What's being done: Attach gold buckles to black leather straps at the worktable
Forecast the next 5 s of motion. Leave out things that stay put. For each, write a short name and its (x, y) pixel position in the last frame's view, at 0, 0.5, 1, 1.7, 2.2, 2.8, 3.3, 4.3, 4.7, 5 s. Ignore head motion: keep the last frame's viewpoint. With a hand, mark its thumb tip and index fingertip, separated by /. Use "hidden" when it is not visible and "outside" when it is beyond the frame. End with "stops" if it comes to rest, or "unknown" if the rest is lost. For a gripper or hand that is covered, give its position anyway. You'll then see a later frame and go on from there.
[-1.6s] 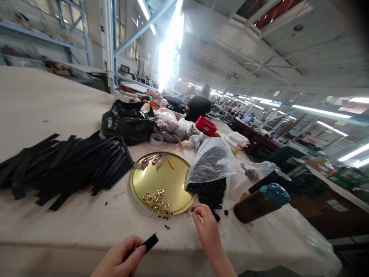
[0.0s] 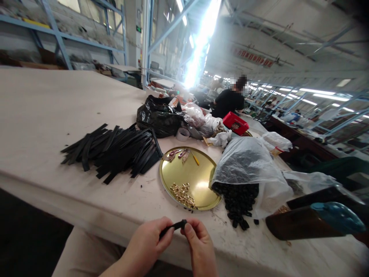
black leather strap: (172, 227) (170, 231) (168, 234) (164, 247) (165, 244) (164, 264) (166, 258) (168, 254) (168, 230) (161, 212)
gold buckle: hidden (174, 232) (176, 232) (185, 235) (186, 242) (185, 260) (186, 261) hidden hidden hidden
small black keeper loop: (183, 224) (181, 225) hidden hidden hidden hidden hidden hidden hidden (174, 216)
left hand: (172, 230)/(172, 237) (172, 233)/(179, 226) (169, 238)/(176, 224) (165, 262)/(171, 248) (164, 254)/(169, 248) (160, 274)/(166, 267) (166, 272)/outside (167, 258)/(166, 276) (169, 232)/(166, 236) (156, 187)/(155, 186)
right hand: (186, 225)/(185, 224) (183, 226)/(183, 219) (180, 232)/(173, 228) (178, 234)/(183, 240) (173, 237)/(176, 237) (171, 259)/(170, 264) (174, 260)/(170, 259) (173, 254)/(166, 242) (178, 227)/(172, 222) (181, 214)/(179, 213)

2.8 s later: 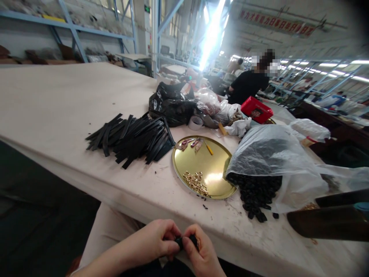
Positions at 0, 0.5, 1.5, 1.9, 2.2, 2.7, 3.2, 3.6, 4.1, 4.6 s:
black leather strap: (178, 242) (180, 237) (182, 234) (181, 212) (174, 197) (173, 193) stops
black leather strap: hidden hidden hidden hidden hidden (166, 159) (179, 233) (189, 223) (198, 204) (201, 218)
gold buckle: (197, 241) (199, 242) hidden hidden hidden hidden (194, 203) stops
left hand: (174, 249)/(180, 244) (180, 248)/(182, 257) (181, 237)/(180, 252) (183, 215)/(179, 218) (169, 173)/(168, 172) (155, 163)/(159, 163) (187, 232)/(192, 227) (197, 218)/(197, 209) (200, 198)/(200, 196) unknown
right hand: (184, 238)/(183, 242) (187, 239)/(183, 238) (187, 235)/(180, 223) (191, 211)/(185, 206) (194, 200)/(192, 199) (196, 202)/(194, 199) (203, 198)/(195, 197) (226, 202)/(220, 201) (229, 219)/(222, 224) (245, 219)/(238, 213)

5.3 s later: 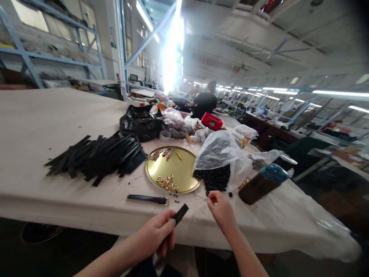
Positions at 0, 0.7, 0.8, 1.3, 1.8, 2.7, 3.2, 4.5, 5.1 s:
black leather strap: (172, 222) (163, 213) (163, 211) (164, 209) (162, 211) (153, 197) (160, 190) (159, 201) (159, 202)
gold buckle: hidden hidden hidden hidden hidden (174, 189) (171, 192) (167, 204) (168, 206)
small black keeper loop: (208, 195) (175, 211) (173, 209) (168, 207) (165, 210) hidden hidden hidden hidden
left hand: (177, 222)/(181, 223) (162, 214)/(165, 220) (161, 212)/(163, 219) (164, 209)/(165, 217) (161, 210)/(161, 220) (155, 194)/(154, 202) (170, 191)/(167, 192) (162, 205)/(165, 206) (162, 206)/(165, 207)
right hand: (209, 200)/(208, 199) (175, 214)/(173, 206) (174, 210)/(174, 204) (169, 208)/(167, 206) (168, 207)/(167, 208) (177, 188)/(178, 191) (171, 189)/(175, 194) (163, 208)/(165, 203) (161, 209)/(164, 203)

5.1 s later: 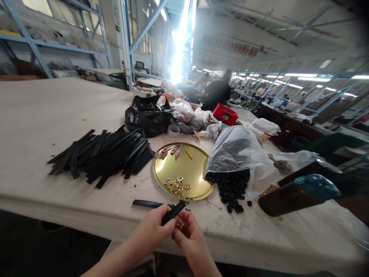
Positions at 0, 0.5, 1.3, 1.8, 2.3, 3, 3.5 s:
black leather strap: (168, 216) (166, 216) (174, 224) (173, 226) (178, 224) (176, 220) (174, 217)
gold buckle: (179, 222) (186, 212) (172, 224) (172, 226) (174, 219) hidden hidden
left hand: (172, 222)/(175, 223) (171, 218)/(172, 226) (176, 227)/(172, 235) (176, 230)/(172, 239) (178, 225)/(172, 233) unknown
right hand: (172, 228)/(174, 217) (186, 216)/(185, 210) (180, 222)/(178, 231) (184, 220)/(184, 225) (179, 224)/(179, 229) (218, 204)/(215, 204) (217, 196)/(215, 202)

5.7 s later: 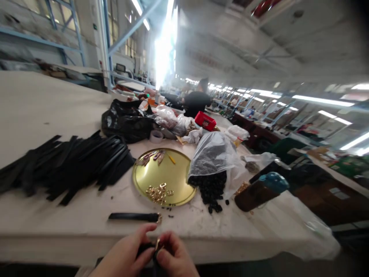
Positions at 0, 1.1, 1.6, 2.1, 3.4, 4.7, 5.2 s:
black leather strap: (149, 249) (152, 250) (149, 255) (147, 257) (132, 268) (145, 258) (144, 258)
gold buckle: (157, 245) (164, 236) (171, 235) (173, 241) (169, 253) (167, 249) hidden
left hand: (151, 251)/(157, 231) (151, 256)/(149, 257) (144, 262)/(144, 264) (145, 270)/(149, 268) (150, 268)/(145, 265) (149, 263)/(151, 259) (144, 265)/(147, 262)
right hand: (159, 259)/(159, 249) (166, 234)/(161, 233) (162, 242)/(167, 248) (160, 245)/(165, 251) (157, 258)/(161, 266) (158, 252)/(159, 259) (153, 262)/(154, 260)

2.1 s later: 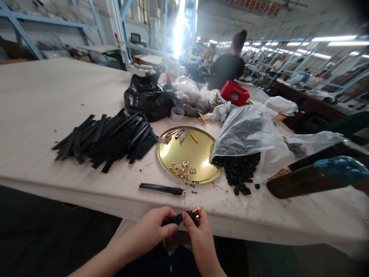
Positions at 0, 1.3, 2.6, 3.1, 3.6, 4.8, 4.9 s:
black leather strap: (173, 221) (161, 227) (171, 221) (170, 221) (167, 220) (169, 225) (169, 226)
gold buckle: (197, 212) (193, 222) (191, 219) hidden hidden (191, 227) (191, 228)
left hand: (172, 230)/(175, 229) (176, 231)/(172, 227) (175, 226)/(177, 223) (171, 227)/(173, 225) (166, 225)/(168, 224) (168, 231)/(169, 228) (167, 234)/(171, 228)
right hand: (184, 214)/(188, 218) (183, 225)/(185, 230) (183, 220)/(184, 224) (178, 226)/(179, 224) (180, 222)/(182, 226) (180, 228)/(182, 231) (180, 227)/(182, 231)

